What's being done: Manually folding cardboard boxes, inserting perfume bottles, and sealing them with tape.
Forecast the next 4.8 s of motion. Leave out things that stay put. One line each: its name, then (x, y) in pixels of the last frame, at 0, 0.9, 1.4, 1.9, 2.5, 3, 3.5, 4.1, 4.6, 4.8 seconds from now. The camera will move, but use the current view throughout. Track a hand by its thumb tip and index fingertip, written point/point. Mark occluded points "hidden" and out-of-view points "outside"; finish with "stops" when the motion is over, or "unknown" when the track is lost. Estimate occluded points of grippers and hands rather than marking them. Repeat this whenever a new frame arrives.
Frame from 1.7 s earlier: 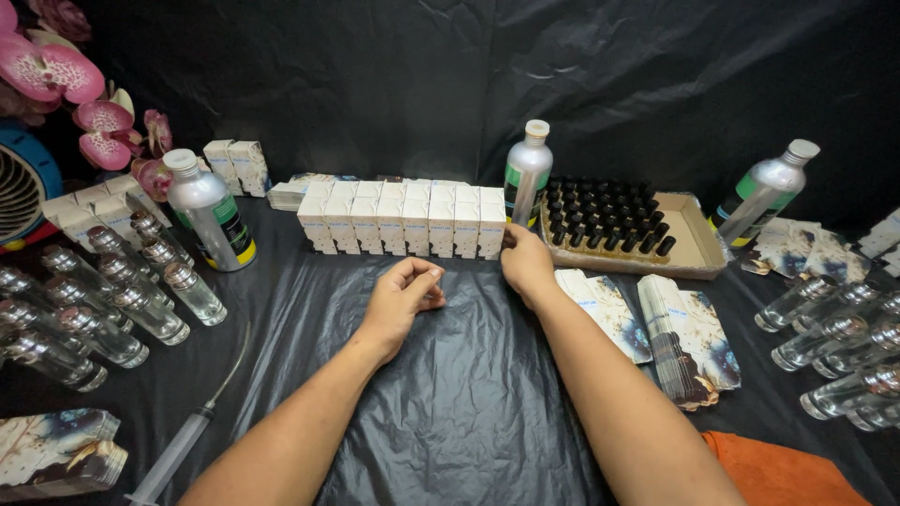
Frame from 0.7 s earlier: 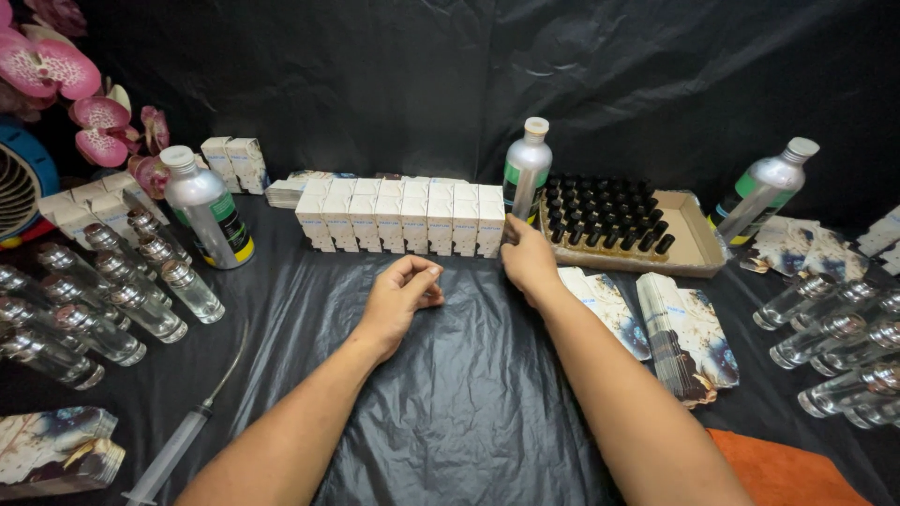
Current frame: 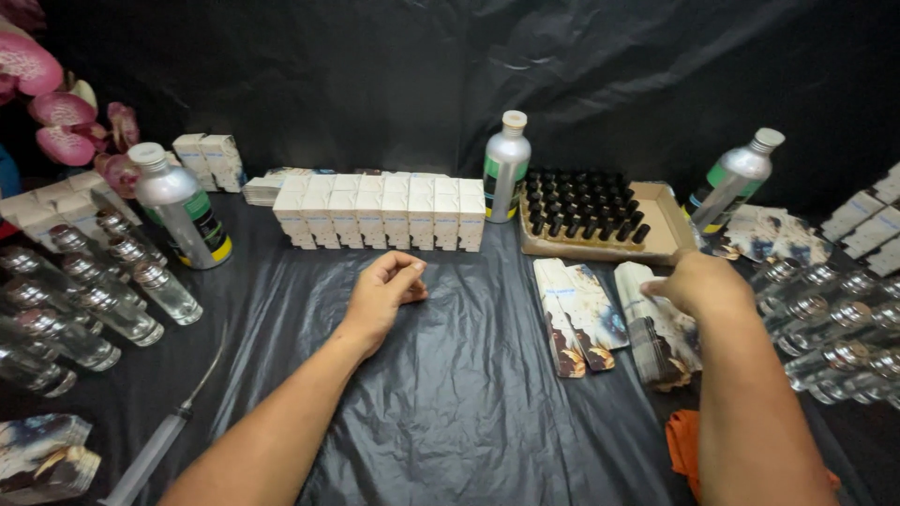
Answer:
printed cardboard perfume box: (661, 320) (573, 293) (446, 284) (459, 284) (451, 278) (460, 256) (470, 264) (469, 259) stops
left hand: (420, 266)/(422, 271) (424, 267)/(427, 267) (438, 275)/(427, 249) (477, 319)/(454, 256) (454, 286)/(449, 275) (457, 287)/(453, 284) (466, 296)/(461, 293) (462, 292)/(459, 285) stops
right hand: (642, 291)/(673, 267) (569, 256)/(567, 230) (466, 255)/(471, 237) (466, 250)/(478, 229) (448, 270)/(459, 241) (450, 278)/(463, 247) (477, 246)/(499, 208) (471, 255)/(490, 220) (449, 286)/(461, 248) (455, 270)/(469, 234)

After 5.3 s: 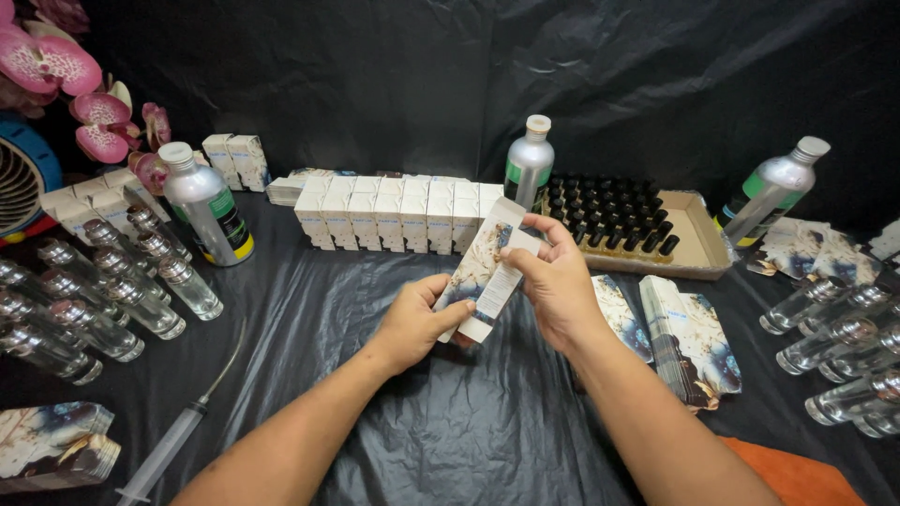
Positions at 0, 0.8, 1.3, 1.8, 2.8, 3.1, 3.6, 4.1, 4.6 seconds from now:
printed cardboard perfume box: (487, 273) (446, 273) (451, 269) (451, 273) (447, 280) (454, 266) (460, 272) (465, 292) (470, 299)
left hand: (480, 304)/(476, 302) (446, 261)/(435, 251) (461, 276)/(450, 267) (463, 291)/(453, 278) (433, 259)/(427, 252) (422, 247)/(421, 247) (445, 266)/(429, 257) (455, 276)/(443, 266) (461, 289)/(446, 261)
right hand: (499, 255)/(519, 218) (451, 310)/(452, 301) (454, 303)/(458, 298) (456, 307)/(459, 302) (455, 317)/(460, 311) (456, 301)/(455, 290) (472, 296)/(451, 272) (481, 302)/(460, 293) (473, 271)/(478, 238)

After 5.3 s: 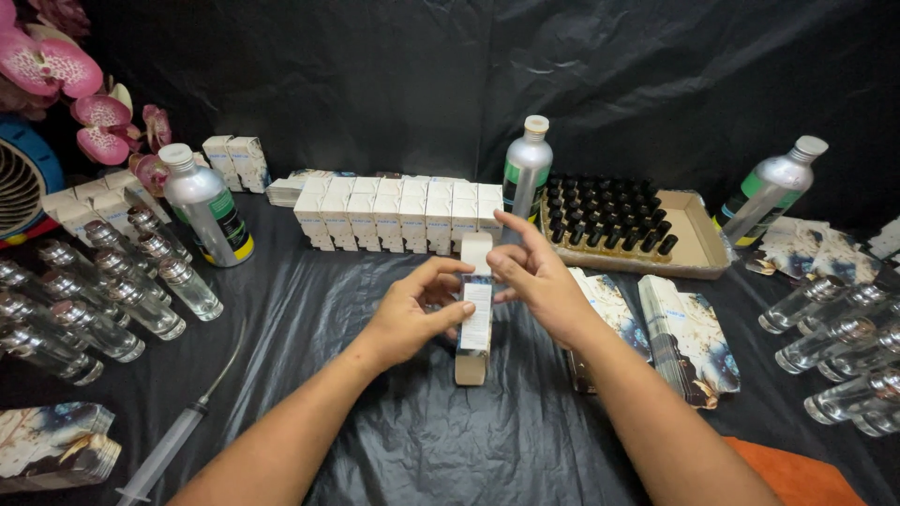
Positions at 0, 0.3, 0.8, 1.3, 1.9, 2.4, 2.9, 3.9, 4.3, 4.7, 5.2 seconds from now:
printed cardboard perfume box: (475, 313) (489, 333) (481, 328) (482, 330) (485, 332) (486, 331) (485, 332) (486, 331) (481, 328) (475, 322) (472, 322)
left hand: (472, 309)/(472, 269) (488, 329)/(488, 288) (481, 322)/(481, 283) (480, 326)/(482, 285) (483, 328)/(483, 286) (483, 326)/(483, 284) (486, 327)/(487, 287) (485, 327)/(485, 286) (481, 323)/(483, 282) (475, 314)/(472, 271) (469, 305)/(464, 269)
right hand: (488, 256)/(490, 228) (486, 258)/(490, 257) (489, 263)/(483, 252) (487, 262)/(483, 251) (480, 266)/(481, 253) (482, 264)/(481, 253) (493, 265)/(485, 252) (483, 266)/(481, 252) (492, 264)/(482, 249) (490, 268)/(478, 255) (486, 271)/(476, 262)

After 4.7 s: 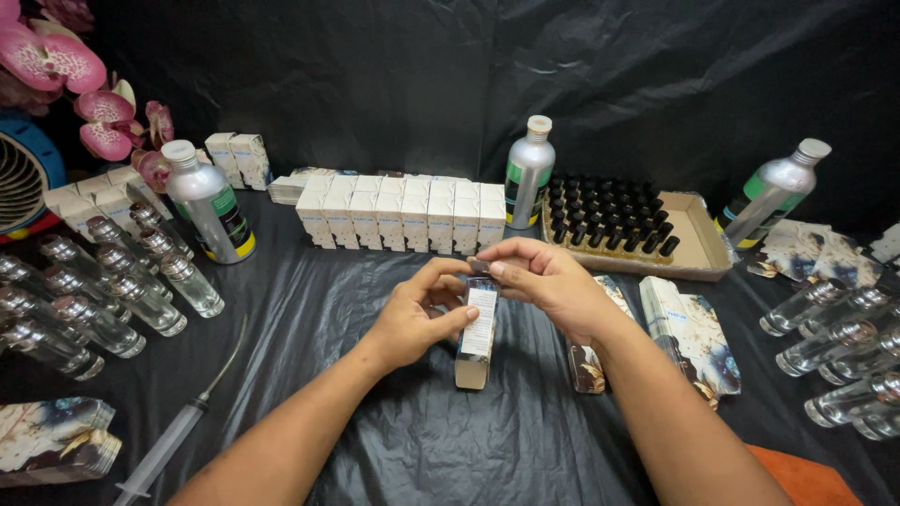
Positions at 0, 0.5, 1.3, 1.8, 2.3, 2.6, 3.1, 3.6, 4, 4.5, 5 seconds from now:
printed cardboard perfume box: (477, 322) (473, 321) (469, 301) (479, 269) (476, 287) (480, 292) (484, 310) (492, 319) stops
left hand: (476, 313)/(474, 270) (471, 305)/(466, 269) (460, 285)/(461, 253) (450, 283)/(432, 246) (482, 327)/(454, 235) (479, 319)/(464, 241) (485, 332)/(484, 272) (491, 342)/(494, 281) stops
right hand: (491, 268)/(480, 255) (488, 270)/(478, 262) (467, 317)/(478, 236) (494, 272)/(513, 198) (481, 270)/(489, 230) (475, 277)/(471, 255) (491, 251)/(487, 246) (484, 261)/(488, 242) (489, 258)/(487, 243) (490, 263)/(491, 249) (489, 267)/(490, 250)

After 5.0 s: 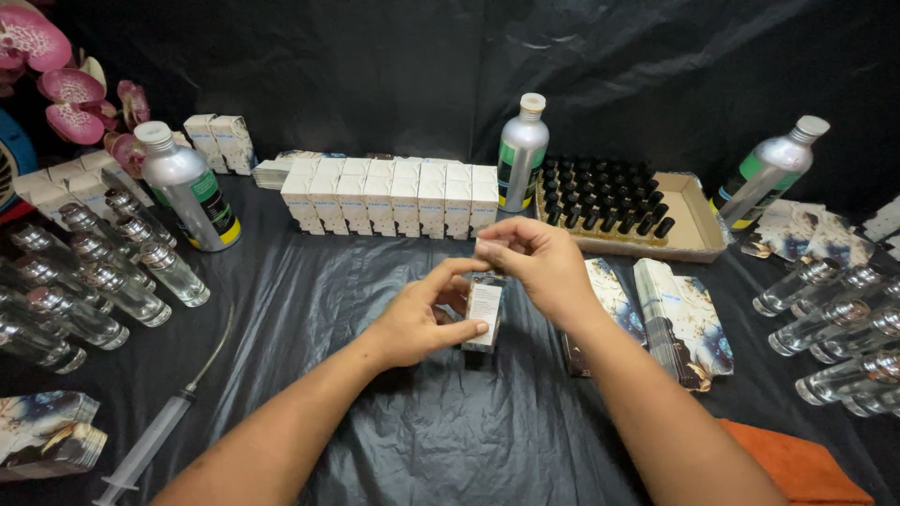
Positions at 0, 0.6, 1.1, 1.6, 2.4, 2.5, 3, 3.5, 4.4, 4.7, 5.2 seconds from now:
printed cardboard perfume box: (482, 308) (485, 310) (483, 308) (482, 306) (473, 296) (471, 291) (468, 296) (469, 290) stops
small black-capped perfume bottle: (662, 229) (662, 229) (662, 229) (662, 229) (662, 229) (662, 229) (662, 229) (662, 229) (670, 222) (662, 189) (495, 234)
left hand: (481, 329)/(484, 267) (483, 330)/(487, 268) (484, 330)/(488, 268) (482, 328)/(484, 265) (476, 319)/(475, 255) (472, 315)/(470, 251) (468, 321)/(459, 240) (469, 309)/(445, 226) (468, 306)/(457, 247) (472, 299)/(464, 250) (469, 306)/(462, 249)
right hand: (481, 251)/(482, 233) (481, 250)/(482, 234) (480, 245)/(480, 233) (484, 242)/(481, 229) (489, 232)/(479, 205) (467, 267)/(472, 214) (478, 260)/(480, 206) (503, 228)/(520, 182) (671, 220)/(673, 214) (682, 165)/(684, 153) (518, 210)/(517, 193)

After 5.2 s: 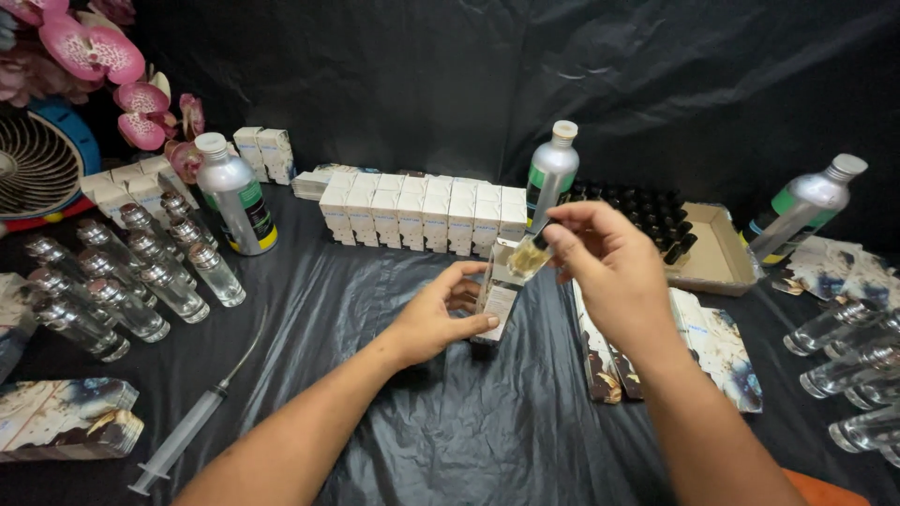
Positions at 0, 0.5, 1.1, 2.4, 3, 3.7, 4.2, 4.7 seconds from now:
printed cardboard perfume box: (496, 302) (496, 301) (495, 297) (492, 297) (473, 277) (457, 251) (342, 241) (327, 241)
small black-capped perfume bottle: (532, 253) (503, 270) hidden hidden hidden hidden hidden hidden
left hand: (495, 322)/(490, 265) (497, 322)/(491, 271) (495, 316)/(483, 240) (490, 307)/(478, 256) (477, 284)/(466, 233) (447, 253)/(432, 223) (338, 249)/(336, 215) (324, 250)/(319, 211)
right hand: (552, 231)/(551, 215) (502, 267)/(506, 248) (503, 287)/(500, 265) (507, 259)/(496, 252) (467, 335)/(498, 239) (498, 267)/(490, 268) (490, 291)/(491, 262) (499, 295)/(499, 266)

